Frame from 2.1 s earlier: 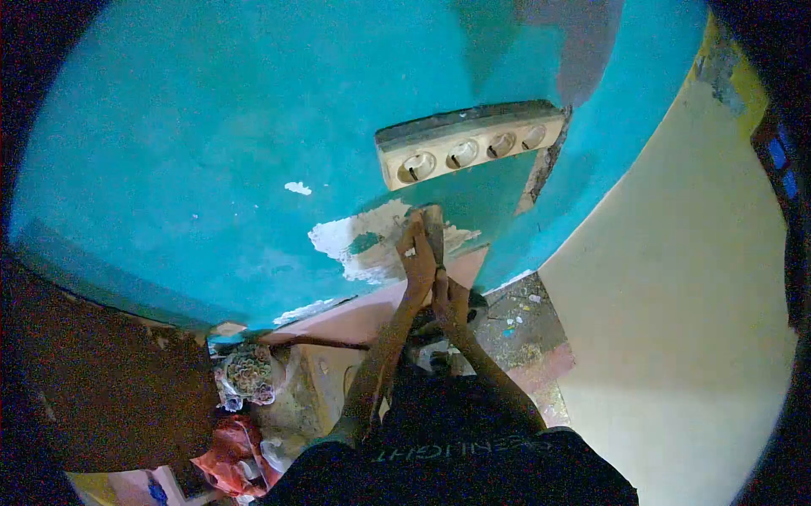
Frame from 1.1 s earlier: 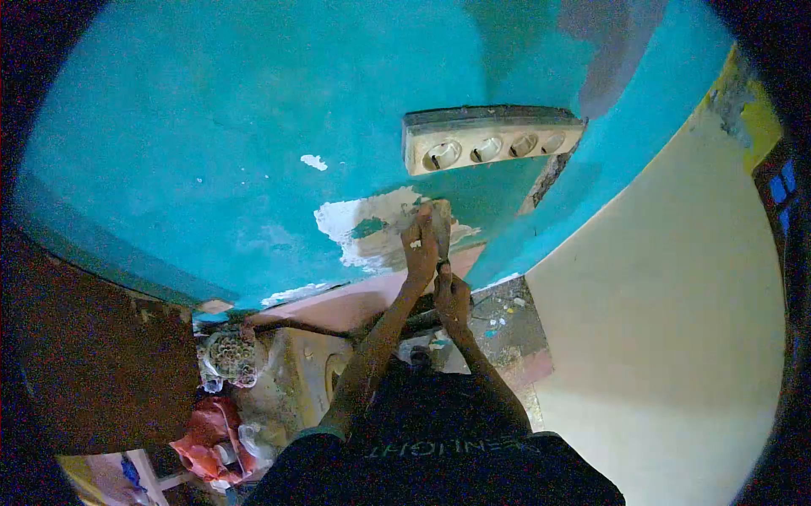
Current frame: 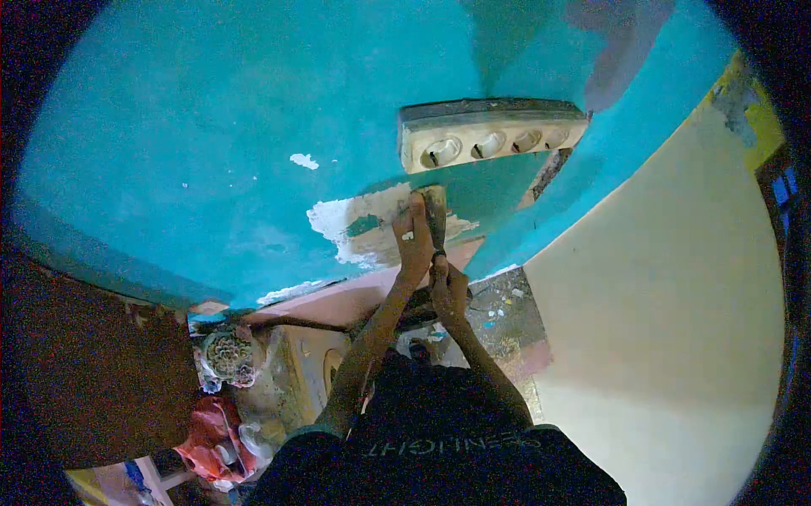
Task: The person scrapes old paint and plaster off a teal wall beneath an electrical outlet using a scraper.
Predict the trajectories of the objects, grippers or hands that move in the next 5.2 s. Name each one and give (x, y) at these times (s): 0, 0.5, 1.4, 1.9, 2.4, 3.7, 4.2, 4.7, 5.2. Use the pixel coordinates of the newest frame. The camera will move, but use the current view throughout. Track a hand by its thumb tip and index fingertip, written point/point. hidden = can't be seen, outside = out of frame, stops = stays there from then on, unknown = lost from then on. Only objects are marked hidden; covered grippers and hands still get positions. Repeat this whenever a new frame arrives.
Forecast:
left hand: (418, 208)/(425, 219) (418, 212)/(431, 227) (417, 206)/(428, 210) (420, 213)/(423, 209) (421, 213)/(425, 206) (428, 212)/(427, 237) (422, 216)/(432, 219) (416, 212)/(427, 216) (421, 210)/(428, 213)
right hand: (441, 260)/(432, 278) (442, 266)/(434, 279) (440, 263)/(432, 280) (438, 258)/(433, 279) (441, 265)/(434, 285) (440, 266)/(433, 279) (439, 268)/(433, 265) (437, 268)/(433, 263) (437, 263)/(433, 258)

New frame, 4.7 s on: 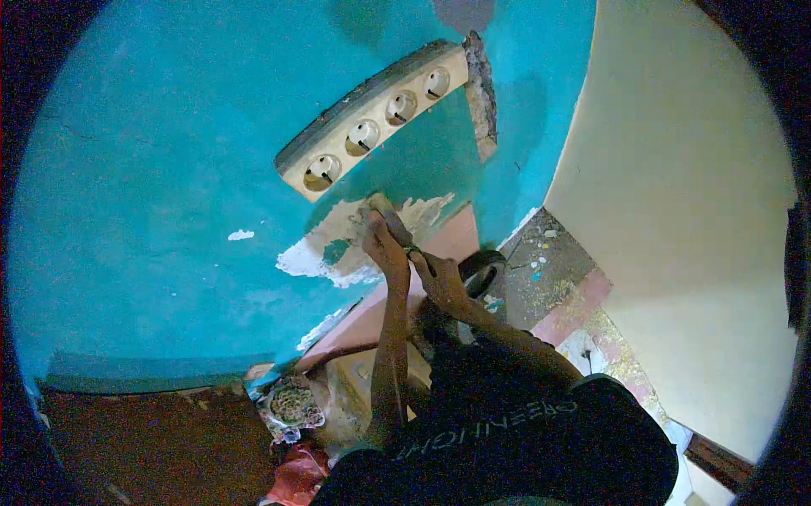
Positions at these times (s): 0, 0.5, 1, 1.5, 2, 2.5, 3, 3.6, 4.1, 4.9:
metal paint scraper: (398, 228) (397, 229) (396, 228) (394, 226) (400, 230) (398, 231) (395, 225) (428, 229) (434, 231) (421, 211)
left hand: (373, 217)/(389, 214) (373, 214)/(386, 212) (371, 219)/(387, 217) (369, 216)/(388, 213) (375, 221)/(391, 213) (373, 219)/(396, 215) (366, 217)/(388, 224) (406, 224)/(426, 222) (411, 217)/(431, 216) (393, 203)/(420, 201)
right hand: (415, 258)/(415, 254) (413, 253)/(412, 249) (413, 259)/(415, 255) (412, 256)/(413, 260) (419, 259)/(421, 258) (416, 258)/(417, 257) (414, 257)/(416, 259) (444, 255)/(439, 263) (444, 245)/(444, 254) (441, 248)/(439, 252)

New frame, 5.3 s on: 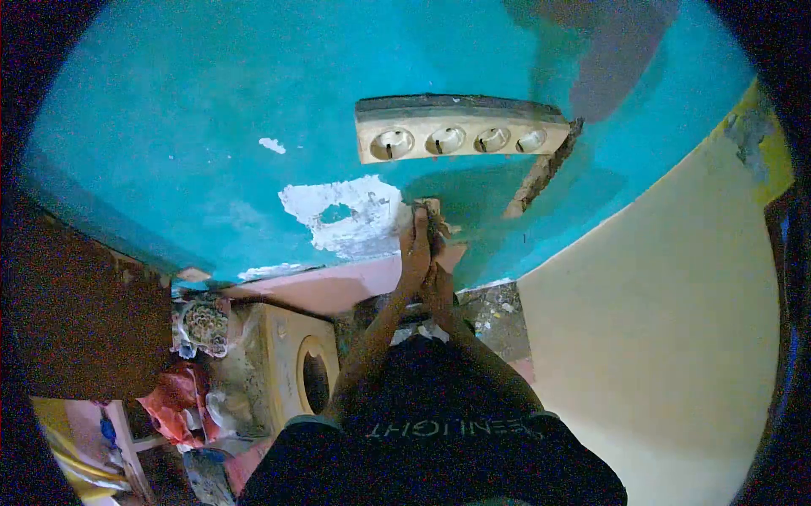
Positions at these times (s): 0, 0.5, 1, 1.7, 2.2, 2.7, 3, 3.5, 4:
right hand: (426, 277)/(429, 270) (426, 270)/(423, 273) (419, 286)/(431, 268) (421, 282)/(428, 268) (420, 283)/(424, 272) (420, 268)/(416, 276) (419, 259)/(415, 263) (419, 282)/(428, 269) (419, 281)/(425, 273)

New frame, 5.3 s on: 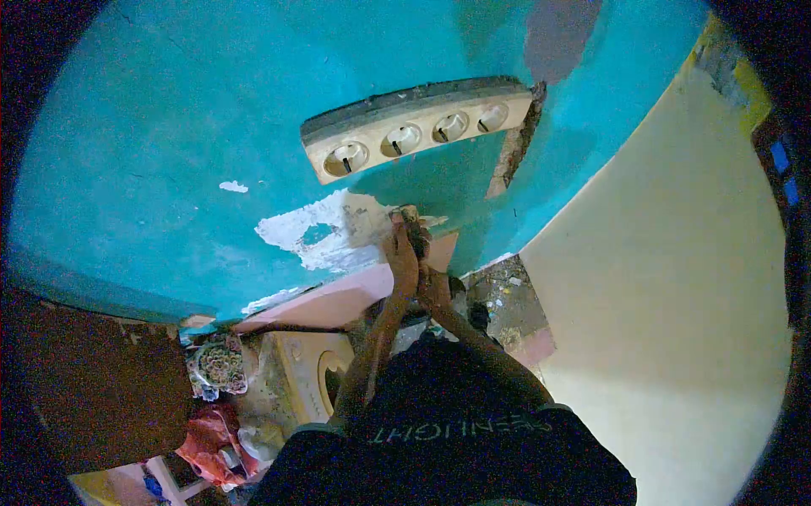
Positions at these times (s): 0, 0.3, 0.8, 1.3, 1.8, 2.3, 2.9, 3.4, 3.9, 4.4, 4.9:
right hand: (416, 261)/(414, 268) (419, 259)/(416, 261) (415, 251)/(417, 251) (423, 262)/(417, 270) (422, 258)/(415, 271) (419, 264)/(418, 269) (419, 271)/(415, 274) (408, 283)/(420, 265) (417, 260)/(416, 265) (417, 263)/(417, 263) (410, 274)/(419, 266)

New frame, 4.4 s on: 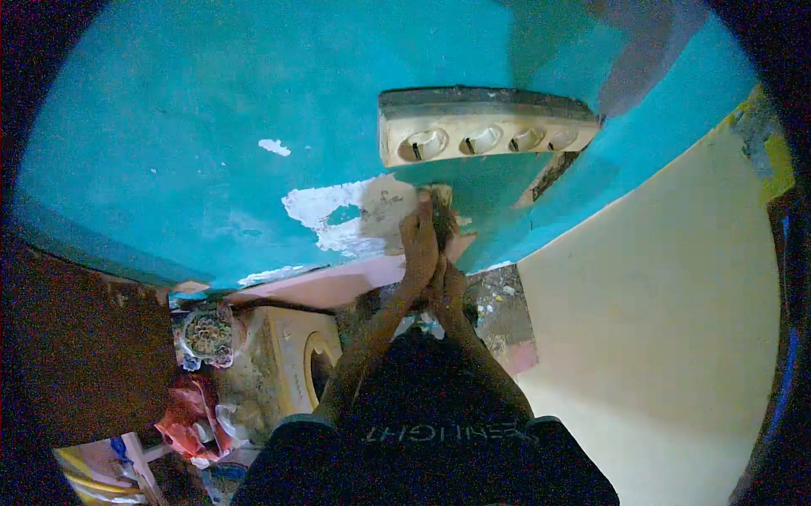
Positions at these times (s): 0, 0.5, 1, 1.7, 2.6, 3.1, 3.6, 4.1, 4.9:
metal paint scraper: (442, 221) (442, 230) (436, 235) (429, 230) (428, 230) (427, 232) (427, 231) (424, 228) (419, 214)
left hand: (420, 201)/(446, 224) (421, 208)/(446, 225) (414, 225)/(423, 220) (415, 217)/(429, 214) (415, 208)/(429, 211) (410, 210)/(431, 214) (418, 210)/(434, 212) (418, 211)/(427, 203) (407, 202)/(430, 195)
right hand: (437, 262)/(435, 261) (428, 271)/(436, 265) (446, 270)/(438, 269) (430, 274)/(444, 244) (433, 268)/(436, 245) (435, 274)/(436, 250) (431, 269)/(431, 245) (423, 279)/(434, 238) (447, 260)/(442, 239)

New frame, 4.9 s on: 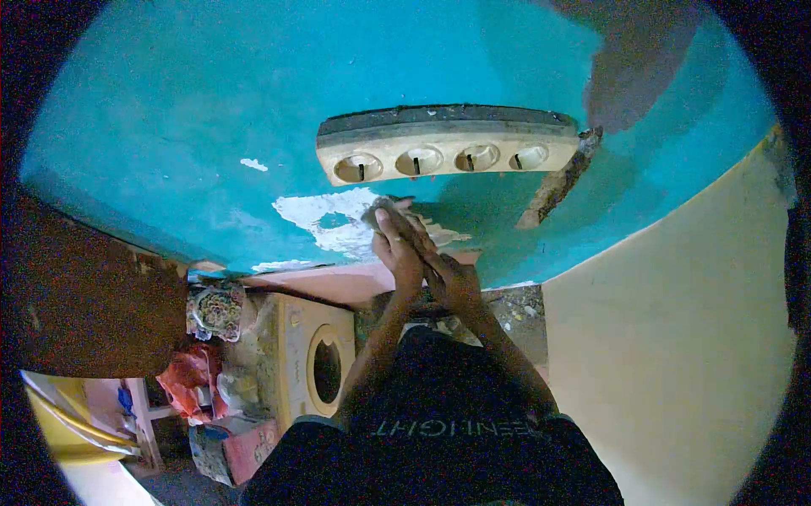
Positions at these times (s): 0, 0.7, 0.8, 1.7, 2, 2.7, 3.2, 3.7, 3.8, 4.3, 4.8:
metal paint scraper: (399, 226) (402, 229) (389, 219) (405, 230) (402, 228) (390, 222) (391, 222) (385, 215) (397, 226) (390, 221) (388, 221)
left hand: (380, 215)/(409, 209) (376, 217)/(408, 213) (363, 210)/(397, 204) (376, 216)/(409, 209) (372, 212)/(408, 210) (361, 209)/(394, 206) (368, 207)/(404, 207) (355, 199)/(394, 196) (370, 208)/(405, 208) (365, 204)/(397, 204) (364, 205)/(397, 203)
right hand: (428, 274)/(423, 253) (437, 275)/(428, 249) (424, 266)/(415, 238) (439, 273)/(431, 248) (433, 272)/(427, 248) (422, 268)/(414, 243) (422, 268)/(417, 243) (418, 260)/(412, 235) (423, 269)/(419, 244) (419, 267)/(413, 240) (415, 268)/(413, 241)

